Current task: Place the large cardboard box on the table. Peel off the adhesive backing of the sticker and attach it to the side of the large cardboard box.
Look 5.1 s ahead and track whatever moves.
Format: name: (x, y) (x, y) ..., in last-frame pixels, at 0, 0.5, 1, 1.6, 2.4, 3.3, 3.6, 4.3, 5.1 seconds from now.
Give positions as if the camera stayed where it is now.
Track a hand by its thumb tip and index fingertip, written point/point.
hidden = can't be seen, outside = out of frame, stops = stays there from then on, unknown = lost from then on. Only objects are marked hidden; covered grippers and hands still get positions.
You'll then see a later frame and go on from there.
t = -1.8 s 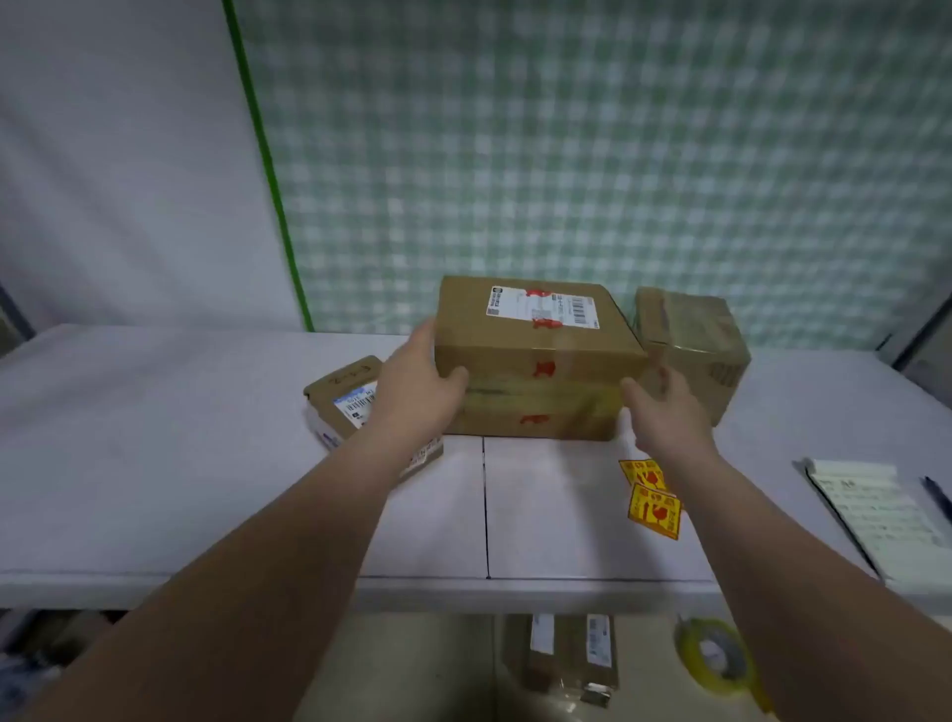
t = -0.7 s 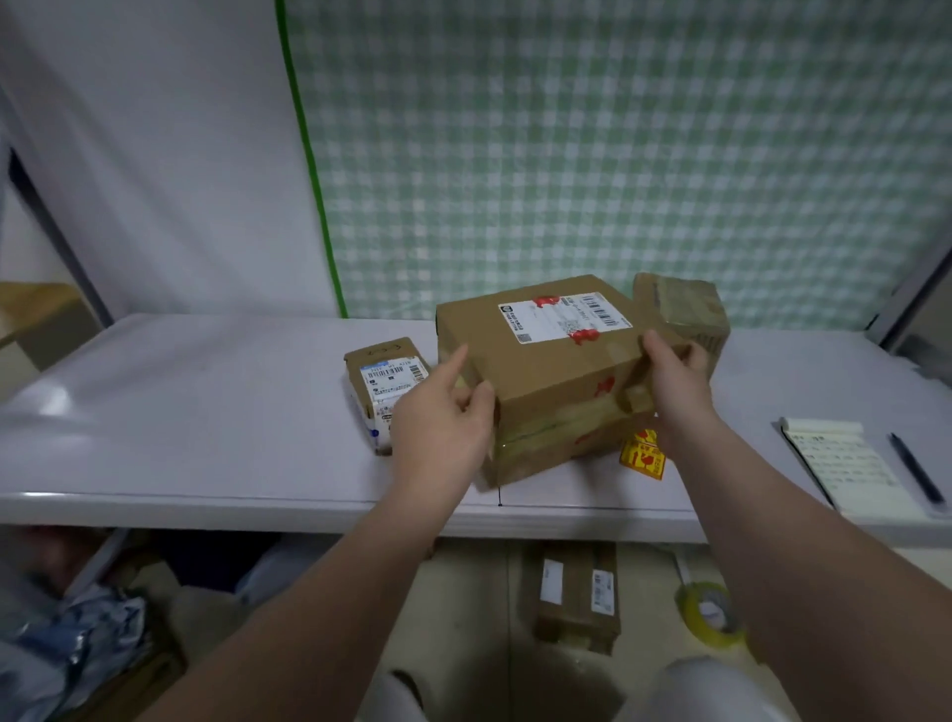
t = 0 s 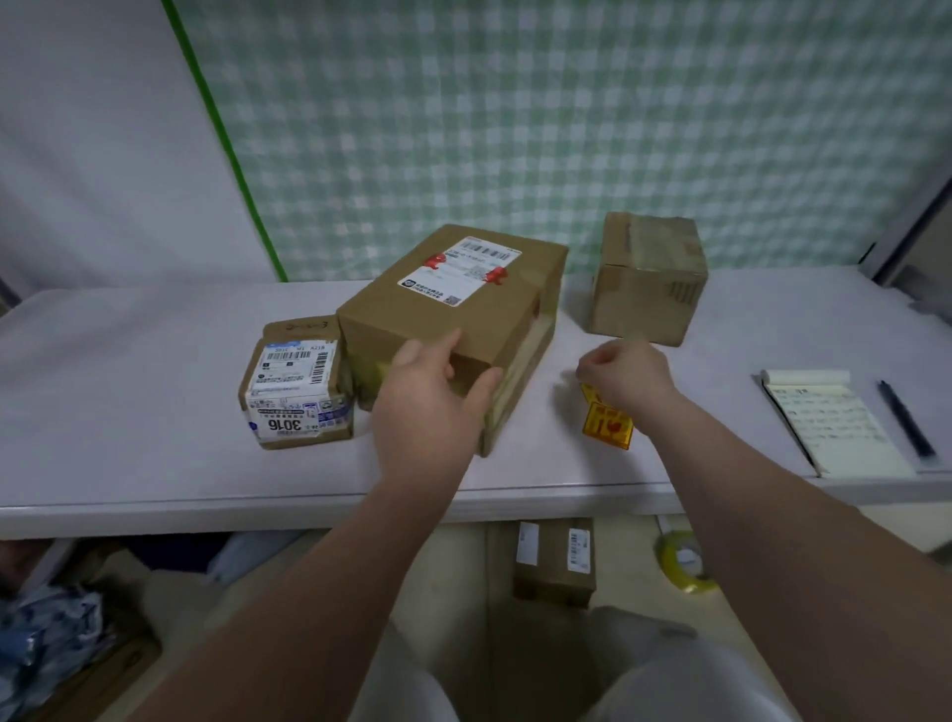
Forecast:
large cardboard box: (454, 327) (453, 308) (450, 322) stops
yellow fragile sticker: (608, 424) (613, 424) (568, 422) (524, 401) (554, 442) (565, 461) (572, 455) (580, 461) (585, 470)
left hand: (495, 363)/(455, 321) (475, 375)/(472, 319) (549, 423)/(561, 400) (523, 411)/(515, 375) (552, 443)/(558, 444) (560, 449)/(561, 464) (566, 451)/(578, 468) (567, 439)/(579, 459) (563, 426)/(574, 463)
right hand: (586, 367)/(582, 382) (615, 419)/(613, 397) (565, 408)/(564, 399) (558, 440)/(548, 446) (556, 445)/(549, 451) (569, 459)/(561, 466) (593, 461)/(587, 466) (584, 425)/(581, 467) (592, 423)/(597, 467)

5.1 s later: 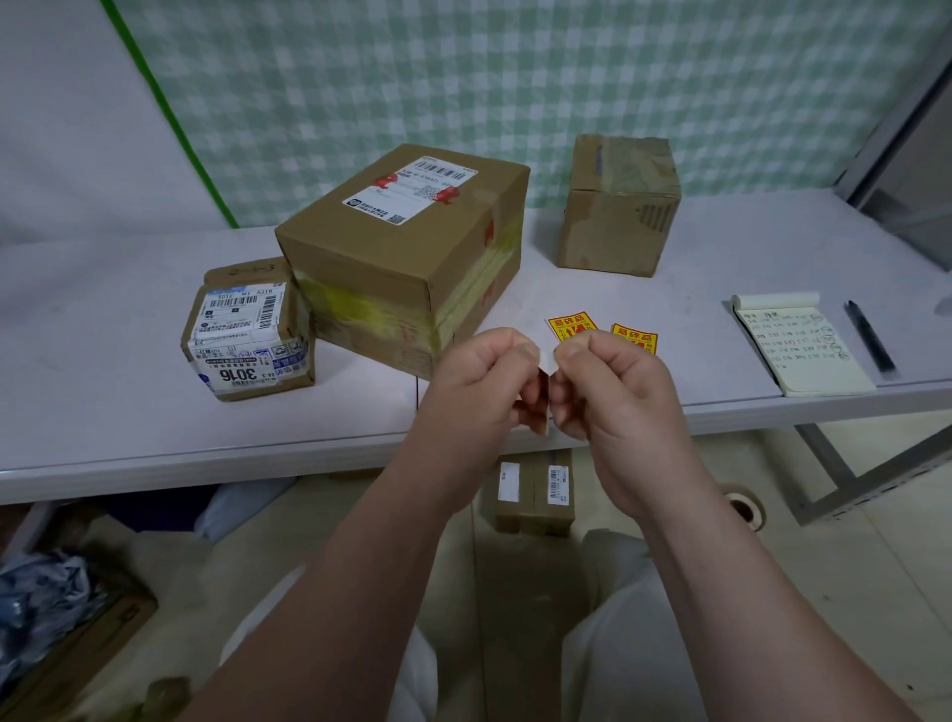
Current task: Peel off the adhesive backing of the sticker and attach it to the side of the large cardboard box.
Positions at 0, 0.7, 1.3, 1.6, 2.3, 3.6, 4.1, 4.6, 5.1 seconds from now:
yellow fragile sticker: (544, 393) (548, 379) (552, 370) (554, 367) (545, 354) (544, 341) (556, 353) (561, 345) (552, 341)
white sticker backing paper: hidden hidden (561, 356) (566, 358) (560, 336) (574, 331) (580, 340) (592, 347) (589, 338)
left hand: (525, 353)/(535, 388) (535, 338)/(555, 386) (540, 331)/(555, 370) (533, 334)/(563, 358) (529, 310)/(573, 343) (545, 349)/(564, 367) (530, 330)/(572, 362) (573, 359)/(583, 386) (559, 351)/(568, 384)
right hand: (553, 347)/(558, 390) (553, 328)/(558, 388) (566, 328)/(553, 377) (571, 326)/(568, 366) (554, 341)/(567, 392) (567, 344)/(571, 394) (578, 343)/(594, 376) (585, 347)/(609, 383) (570, 347)/(572, 396)

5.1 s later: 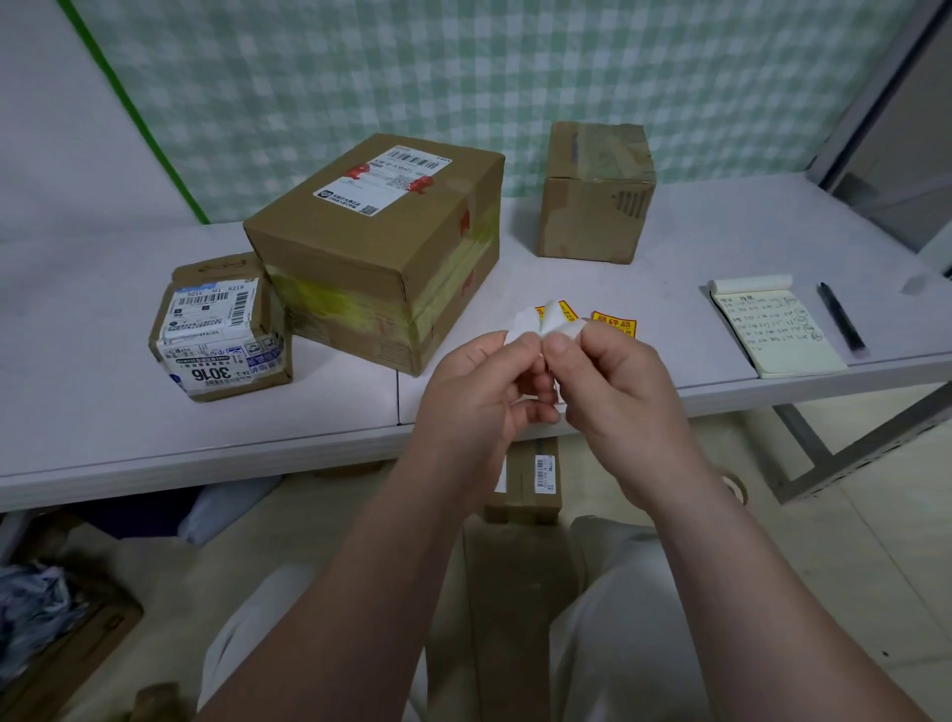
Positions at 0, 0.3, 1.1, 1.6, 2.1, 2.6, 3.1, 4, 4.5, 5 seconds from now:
yellow fragile sticker: (527, 329) (537, 342) (532, 325) (538, 336) (544, 343) (536, 344) (546, 349) (544, 357) (541, 360) (530, 359)
white sticker backing paper: (564, 325) (559, 339) (571, 318) (576, 332) (587, 336) (577, 342) (596, 338) (602, 353) stops
left hand: (535, 339)/(544, 371) (538, 346)/(544, 374) (550, 339)/(560, 380) (551, 356)/(556, 375) (538, 350)/(531, 374) (562, 346)/(573, 358) (552, 353)/(599, 346) (557, 342)/(558, 317) (541, 335)/(552, 317) (509, 341)/(550, 327)
right hand: (544, 334)/(548, 383) (551, 333)/(591, 369) (551, 328)/(561, 387) (577, 337)/(564, 379) (598, 331)/(570, 342) (582, 332)/(567, 392) (589, 322)/(568, 355) (610, 328)/(578, 338) stops

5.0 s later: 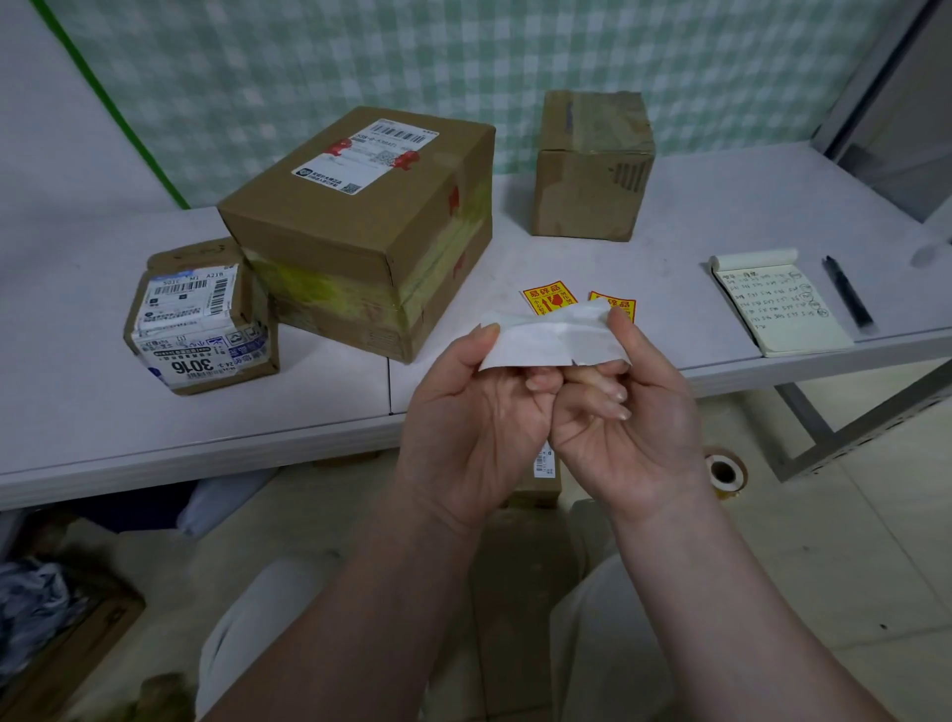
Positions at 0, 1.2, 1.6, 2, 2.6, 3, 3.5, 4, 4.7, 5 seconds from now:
large cardboard box: (361, 226) (361, 226) (361, 226) (361, 226) (358, 217) (358, 212) (365, 205) stops
yellow fragile sticker: (524, 344) (520, 331) (511, 332) (494, 327) (508, 237) (446, 255) (374, 256) (408, 250) (392, 264) (387, 266)
white sticker backing paper: (595, 335) hidden hidden hidden hidden hidden (554, 325) stops
left hand: (501, 325)/(545, 309) (504, 309)/(473, 326) (491, 304)/(450, 314) (476, 316)/(448, 303) (416, 292)/(391, 183) (381, 283)/(376, 183) (317, 262)/(330, 182) (362, 211)/(334, 196) (388, 255)/(335, 199) (372, 261)/(333, 203)
right hand: (602, 309)/(575, 314) (529, 285)/(536, 336) (527, 337)/(518, 342) (506, 318)/(509, 314) (512, 258)/(519, 250) (456, 259)/(461, 254) (385, 255)/(394, 247) (416, 248)/(421, 244) (394, 266)/(401, 262) (389, 264)/(398, 264)

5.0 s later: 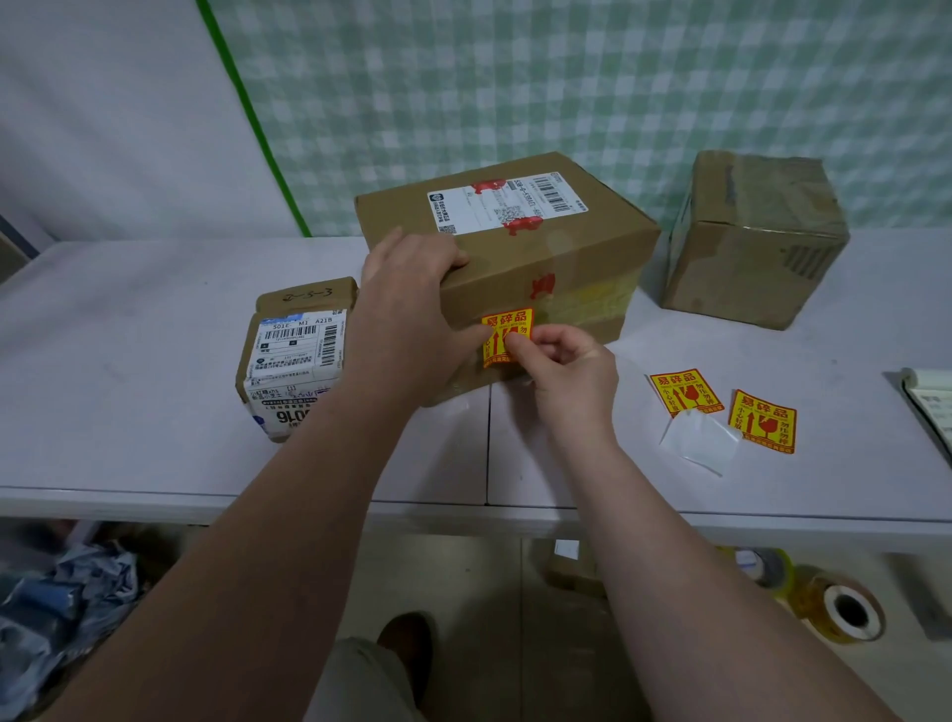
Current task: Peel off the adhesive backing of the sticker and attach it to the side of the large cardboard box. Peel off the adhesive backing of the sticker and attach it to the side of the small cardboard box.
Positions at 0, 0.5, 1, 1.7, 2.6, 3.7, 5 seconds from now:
large cardboard box: (504, 272) (504, 272) (502, 272) (494, 274) (492, 271) (480, 209) (480, 225)
small cardboard box with white labels: (296, 354) (296, 354) (296, 354) (296, 354) (296, 354) (296, 354) (544, 407)
yellow fragile sticker: (507, 336) (503, 335) (516, 332) (504, 330) (502, 323) (456, 255) (452, 262)
left hand: (493, 331)/(462, 265) (483, 328)/(458, 269) (419, 309)/(460, 247) (423, 316)/(461, 256) (451, 308)/(415, 220) (340, 238)/(328, 186) (529, 419)/(539, 347)
right hand: (508, 332)/(519, 335) (539, 330)/(563, 332) (416, 356)/(503, 311) (392, 376)/(485, 331) (579, 245)/(649, 248) (574, 222)/(598, 224) (752, 403)/(766, 392)

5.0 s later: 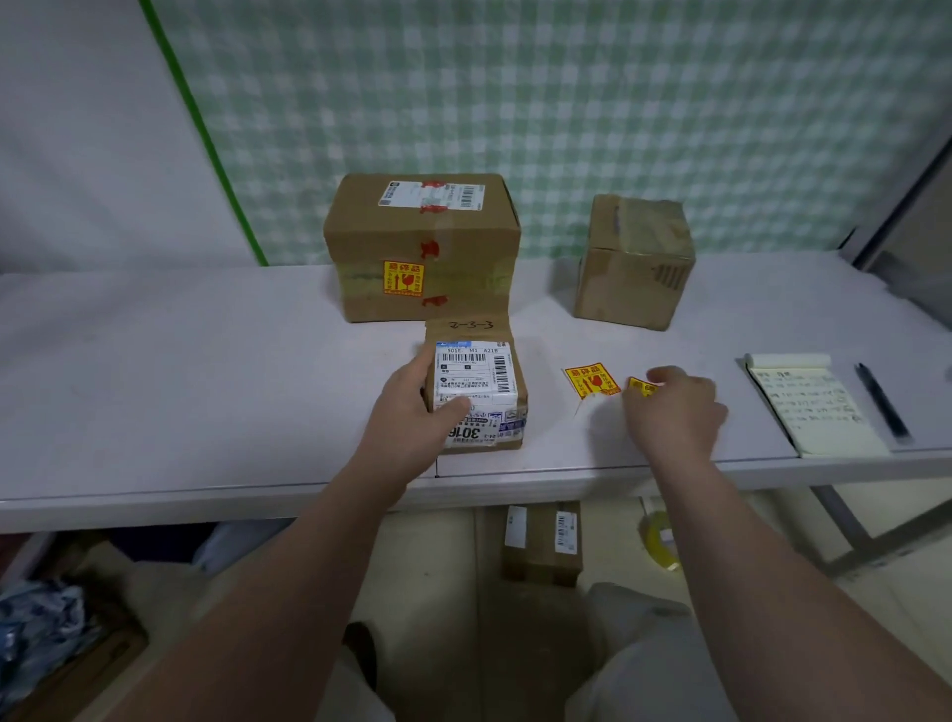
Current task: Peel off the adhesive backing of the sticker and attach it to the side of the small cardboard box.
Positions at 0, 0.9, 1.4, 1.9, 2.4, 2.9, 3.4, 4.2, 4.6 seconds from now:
yellow fragile sticker: (643, 389) (513, 401) (459, 426) (460, 430) (498, 456) (497, 480) (498, 493) stops
left hand: (467, 397)/(470, 340) (509, 428)/(517, 398) (475, 445)/(469, 403) (475, 453)/(474, 445) (481, 486)/(486, 491) (490, 489)/(493, 510) (495, 478)/(497, 517) (500, 473)/(509, 512) (503, 468)/(509, 506)
right hand: (636, 382)/(649, 374) (521, 426)/(549, 388) (499, 458)/(485, 464) (484, 473)/(478, 490) (492, 487)/(482, 499) (500, 491)/(491, 507) (502, 486)/(495, 505) (502, 453)/(520, 500) (500, 433)/(512, 493)

